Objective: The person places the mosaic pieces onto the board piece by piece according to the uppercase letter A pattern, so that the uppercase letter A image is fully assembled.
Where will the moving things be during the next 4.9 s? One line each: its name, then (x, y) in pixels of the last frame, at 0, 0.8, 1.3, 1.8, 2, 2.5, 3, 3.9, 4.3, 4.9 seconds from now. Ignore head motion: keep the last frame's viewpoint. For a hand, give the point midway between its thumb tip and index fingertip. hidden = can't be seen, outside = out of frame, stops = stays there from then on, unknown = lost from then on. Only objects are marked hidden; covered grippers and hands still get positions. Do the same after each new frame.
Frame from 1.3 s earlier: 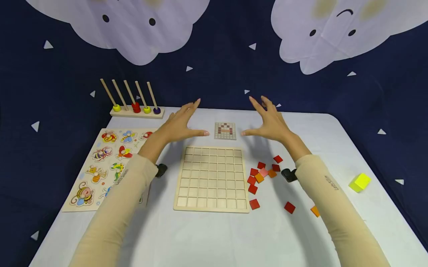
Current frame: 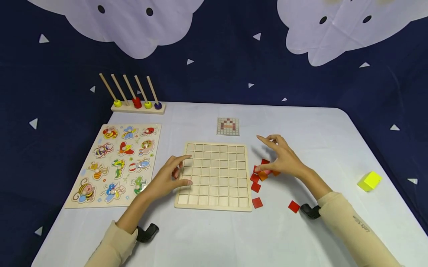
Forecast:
red square tile: (282, 157) (282, 157) (282, 157) (282, 157) (282, 157) (282, 157) (282, 155) (274, 149) (251, 146) (226, 145)
left hand: (192, 170) (185, 178) stops
right hand: (257, 153) (255, 157) (258, 157) (263, 160) (268, 158) (283, 156) (285, 157) (277, 151) (253, 148) (228, 148)

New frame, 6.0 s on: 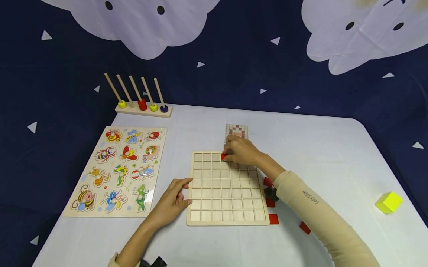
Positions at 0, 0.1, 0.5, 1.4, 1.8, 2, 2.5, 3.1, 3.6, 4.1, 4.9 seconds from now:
red square tile: (276, 176) (276, 176) (276, 176) (276, 176) (276, 176) (276, 175) (276, 175) (274, 170) (254, 164) (233, 161) (217, 164)
right hand: (225, 159) (225, 159) (227, 156) (270, 169) (277, 176) (277, 177) (277, 179) (275, 173) (255, 166) (233, 163) (218, 166)

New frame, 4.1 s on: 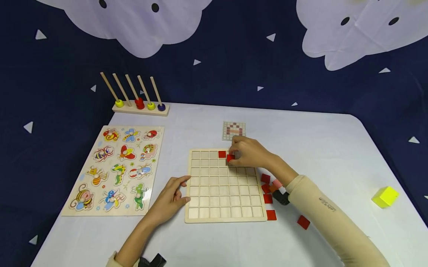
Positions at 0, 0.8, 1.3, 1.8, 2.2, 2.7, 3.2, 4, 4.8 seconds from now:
red square tile: (231, 158) (214, 161) stops
red square tile: (265, 179) (265, 179) (265, 179) (265, 179) (265, 179) (265, 179) (266, 178) (265, 174) (229, 169)
right hand: (230, 160) (215, 164) (214, 164) (214, 164) (226, 160) (258, 170) (266, 180) (266, 177) (229, 171)

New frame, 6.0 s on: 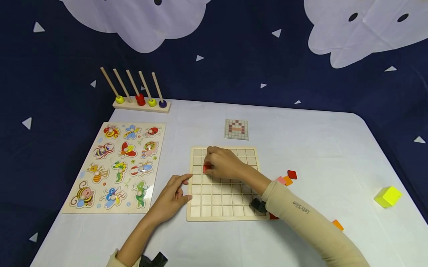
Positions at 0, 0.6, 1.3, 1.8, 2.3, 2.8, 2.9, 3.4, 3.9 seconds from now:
red square tile: (292, 174) (292, 174) (292, 174) (292, 174) (293, 174) (291, 171) (287, 170) (256, 168) (231, 172)
right hand: (207, 171) (207, 172) (251, 168) (290, 172) (295, 176) (294, 173) (289, 172) (258, 170) (232, 173)

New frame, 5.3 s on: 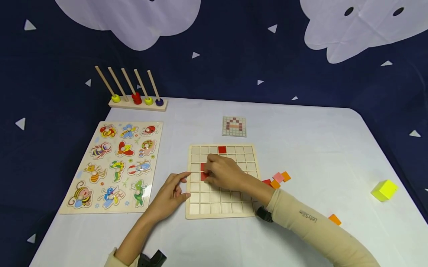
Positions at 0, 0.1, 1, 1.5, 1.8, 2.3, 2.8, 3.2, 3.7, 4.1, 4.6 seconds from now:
red square tile: (278, 177) (278, 177) (278, 177) (278, 177) (279, 177) (278, 177) (279, 177) (275, 174) (251, 174) (230, 180) (215, 182)
right hand: (205, 179) (206, 179) (266, 169) (284, 176) (282, 178) (280, 180) (280, 180) (276, 177) (252, 176) (230, 183) (216, 186)

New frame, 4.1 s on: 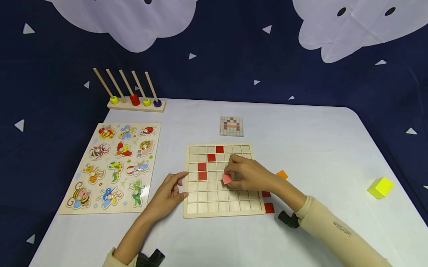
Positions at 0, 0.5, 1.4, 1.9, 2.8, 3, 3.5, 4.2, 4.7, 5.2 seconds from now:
red square tile: (227, 179) (212, 182) (203, 185) stops
right hand: (228, 182) (213, 185) (205, 188) (203, 188) (257, 180) (264, 184) stops

